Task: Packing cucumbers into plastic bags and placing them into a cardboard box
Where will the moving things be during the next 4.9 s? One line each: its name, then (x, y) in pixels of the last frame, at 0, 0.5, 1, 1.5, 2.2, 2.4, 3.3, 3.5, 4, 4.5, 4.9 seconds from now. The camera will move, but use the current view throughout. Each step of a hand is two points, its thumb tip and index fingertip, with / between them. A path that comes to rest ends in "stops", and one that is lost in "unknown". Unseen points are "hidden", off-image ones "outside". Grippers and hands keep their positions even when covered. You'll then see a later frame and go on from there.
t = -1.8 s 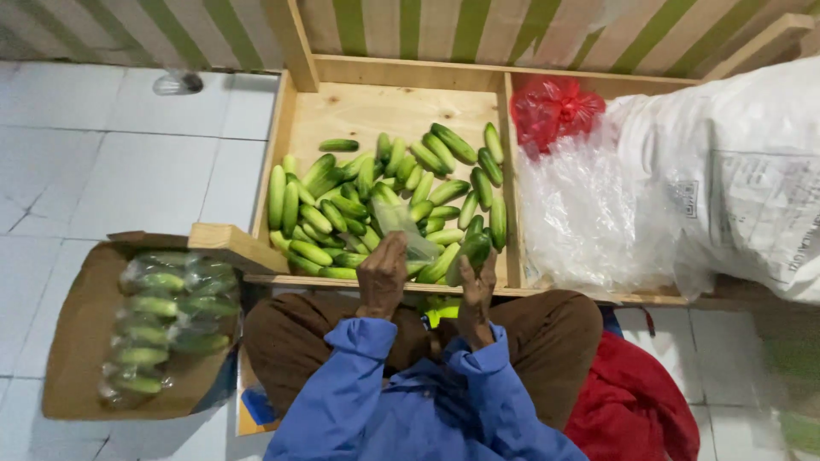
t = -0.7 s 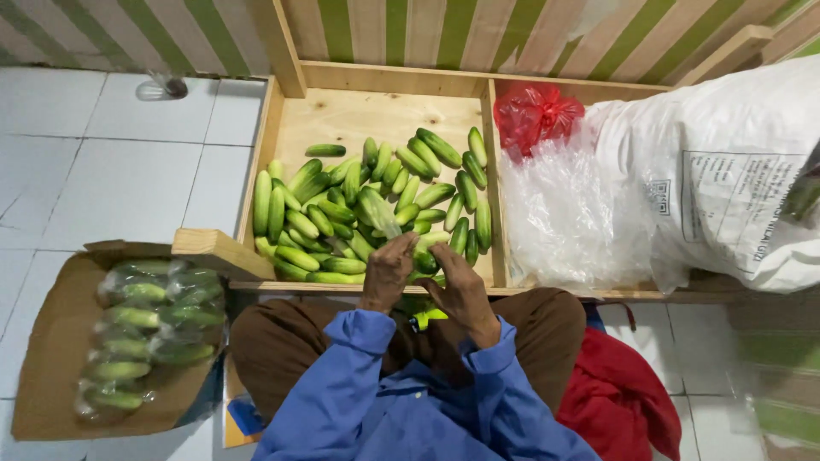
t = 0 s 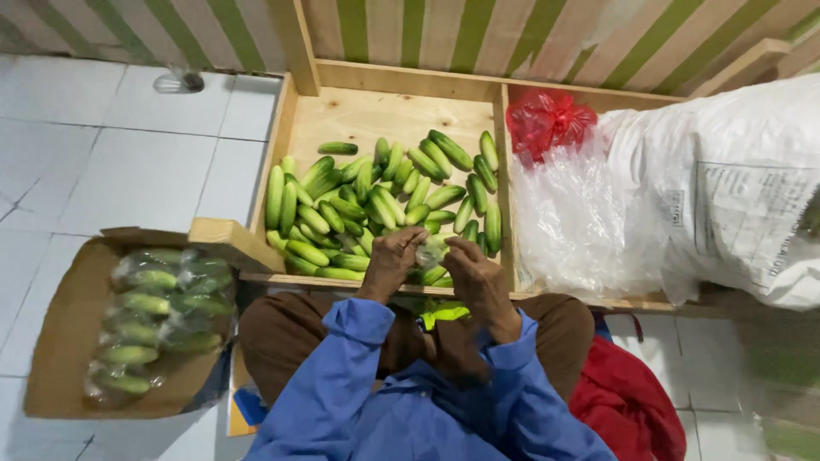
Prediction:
green cucumber: (430, 254) (422, 264) (422, 267) (424, 262) (421, 268) (425, 268) (419, 290) (427, 278) (418, 279) (410, 299) (399, 309)
small clear plastic bag: (430, 251) (424, 259) (425, 262) (427, 256) (424, 262) (427, 262) (420, 283) (427, 273) (420, 273) (411, 295) (399, 306)
left hand: (428, 237)/(429, 234) (419, 248)/(421, 241) (419, 246)/(413, 246) (414, 249)/(420, 244) (421, 247)/(422, 239) (434, 253)/(424, 242) (429, 258)/(427, 259) (431, 260)/(432, 259) (421, 257)/(429, 251) (430, 283)/(429, 241) (424, 293)/(430, 262)
right hand: (441, 262)/(446, 264) (448, 253)/(443, 253) (455, 252)/(445, 247) (455, 249)/(454, 241) (448, 250)/(453, 243) (446, 249)/(450, 242) (437, 259)/(440, 253) (434, 257)/(438, 252) (427, 262)/(432, 255) (428, 283)/(430, 271) (421, 291)/(421, 284)

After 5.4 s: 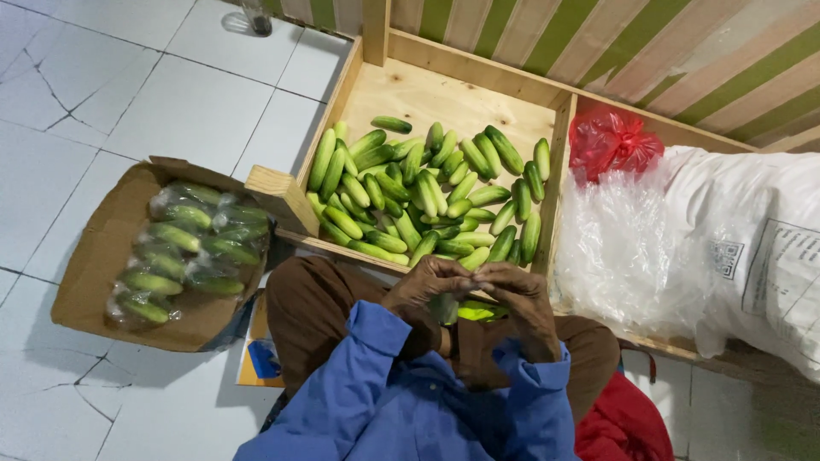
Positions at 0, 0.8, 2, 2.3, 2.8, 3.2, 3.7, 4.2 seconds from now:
green cucumber: (443, 309) (454, 289) (471, 264) (472, 265) (471, 246) hidden hidden hidden
small clear plastic bag: (445, 305) (460, 282) (464, 269) (463, 269) (470, 248) (440, 264) (437, 265) (433, 265)
left hand: (476, 284)/(475, 283) (473, 265)/(473, 265) (456, 276)/(457, 287) (455, 273)/(449, 279) (457, 264)/(456, 271) (443, 258)/(445, 253) (439, 265)/(435, 256) (431, 261)/(430, 252)
right hand: (478, 287)/(477, 280) (477, 270)/(484, 251) (459, 317)/(452, 305) (458, 303)/(461, 299) (460, 287)/(453, 284) (450, 259)/(449, 255) (445, 261)/(447, 256) (438, 265)/(438, 258)

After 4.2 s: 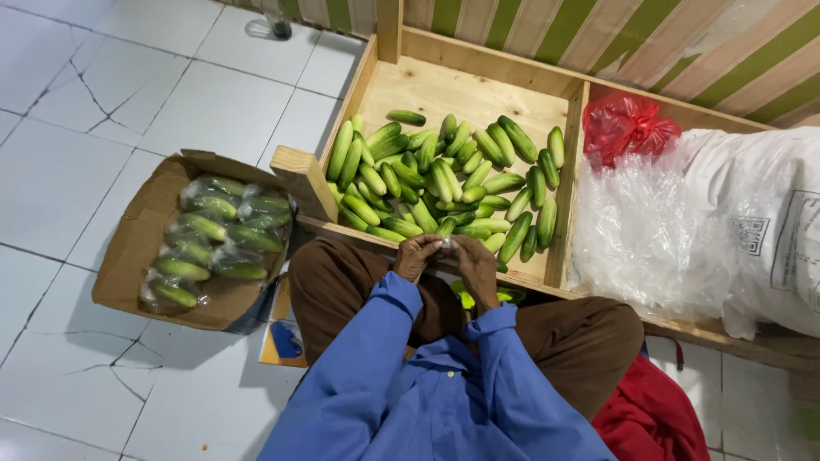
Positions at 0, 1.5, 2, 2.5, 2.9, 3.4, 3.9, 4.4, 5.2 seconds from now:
green cucumber: hidden hidden hidden (408, 234) (259, 266) (222, 288) (236, 285) (243, 288) (232, 289)
small clear plastic bag: (446, 246) (441, 246) (441, 245) (408, 232) (269, 258) (231, 282) (243, 279) (249, 282) (230, 287)
left hand: (444, 244)/(443, 236) (450, 250)/(439, 244) (439, 246)/(436, 242) (384, 233)/(383, 233) (224, 260)/(235, 262) (199, 268)/(193, 276) (207, 272)/(206, 285) (209, 272)/(200, 281) (256, 253)/(256, 249)
right hand: (450, 244)/(450, 237) (448, 240)/(449, 241) (442, 239)/(442, 241) (410, 242)/(421, 218) (282, 278)/(290, 228) (237, 321)/(220, 275) (232, 320)/(247, 291) (231, 325)/(251, 293) (273, 278)/(270, 269)

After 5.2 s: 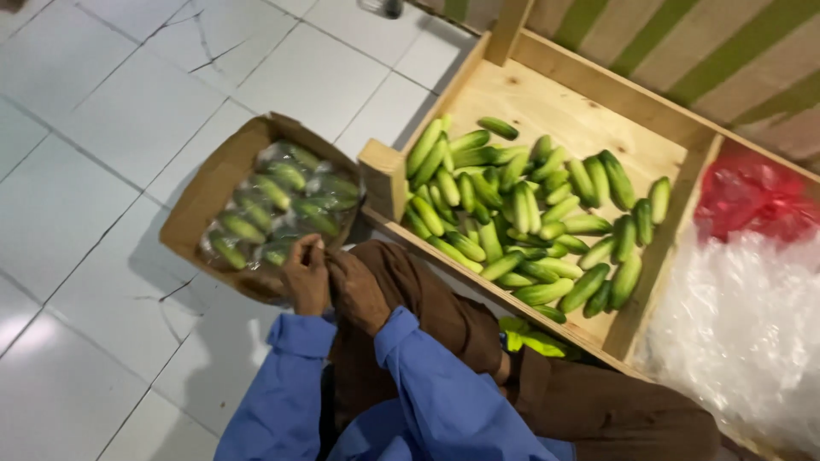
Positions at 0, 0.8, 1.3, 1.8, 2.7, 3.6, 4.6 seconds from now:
green cucumber: hidden hidden hidden (565, 274) (517, 280) (516, 286) (540, 323)
neon yellow-green cloth: (532, 339) (532, 339) (532, 339) (532, 339) (526, 334) (550, 334) (562, 304)
left hand: (316, 242)/(317, 236) (513, 256)/(518, 244) (516, 271)/(532, 257) (535, 261)/(527, 258) (520, 252)/(508, 250) (517, 263)/(519, 253) (543, 306)/(549, 281)
right hand: (327, 273)/(326, 262) (538, 269)/(558, 256) (540, 253)/(546, 229) (562, 276)/(577, 266) (511, 324)/(530, 316) (543, 380)/(576, 349) (593, 339)/(599, 323)

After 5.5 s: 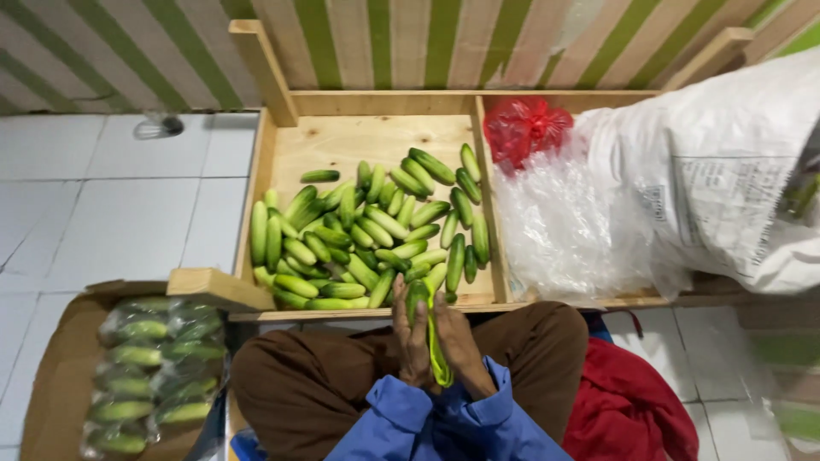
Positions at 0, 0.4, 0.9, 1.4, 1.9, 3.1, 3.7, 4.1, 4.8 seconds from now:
green cucumber: (418, 302) (408, 284) (441, 279) (481, 271) (489, 270) (446, 260) (462, 301) (466, 293) (444, 318)
small clear plastic bag: hidden hidden hidden hidden (606, 228) (453, 222) (425, 274) (416, 301) (383, 274)
neon yellow-green cloth: (437, 346) (421, 310) (455, 334) stops
left hand: (418, 301)/(407, 277) (398, 276)/(406, 279) (441, 265)/(441, 265) (483, 262)/(479, 258) (494, 257)/(491, 252) (453, 268)/(442, 244) (412, 279)/(391, 268) (381, 300)/(392, 292) (391, 319)/(393, 302)
right hand: (437, 294)/(412, 309) (434, 325)/(438, 330) (513, 271)/(515, 261) (586, 233)/(609, 228) (588, 231)/(600, 230) (453, 265)/(462, 247) (474, 280)/(463, 272) (435, 299)/(444, 262) (425, 312)/(430, 301)

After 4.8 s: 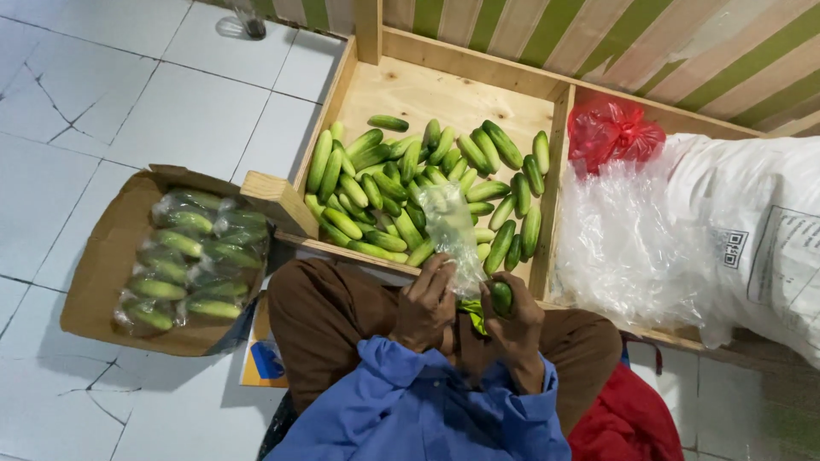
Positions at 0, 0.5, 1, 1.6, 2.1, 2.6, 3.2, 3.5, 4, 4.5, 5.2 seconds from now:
green cucumber: (501, 297) (507, 292) (521, 291) (476, 294) (466, 267) (472, 271) (468, 284) (458, 268) (462, 280) (471, 282) (469, 294)
small clear plastic bag: (452, 237) (460, 272) (472, 274) (456, 268) (469, 266) (478, 266) (478, 280) (471, 269) (469, 277) (474, 279) (469, 291)
left hand: (447, 283)/(455, 267) (452, 279)/(457, 273) (459, 276)/(455, 274) (462, 276)/(463, 272) (449, 255)/(451, 259) (465, 260)/(468, 255) (454, 253)/(463, 258) (452, 251)/(458, 255) (468, 264)/(452, 250) (478, 261)/(462, 251) (470, 274)/(473, 265)
right hand: (482, 286)/(493, 277) (489, 281)/(500, 271) (538, 309)/(531, 281) (472, 305)/(477, 284) (490, 279)/(485, 274) (509, 270)/(509, 257) (552, 272)/(551, 243) (488, 298)/(514, 240) (496, 268)/(498, 264) (495, 270)/(495, 262) (484, 284)/(488, 275)

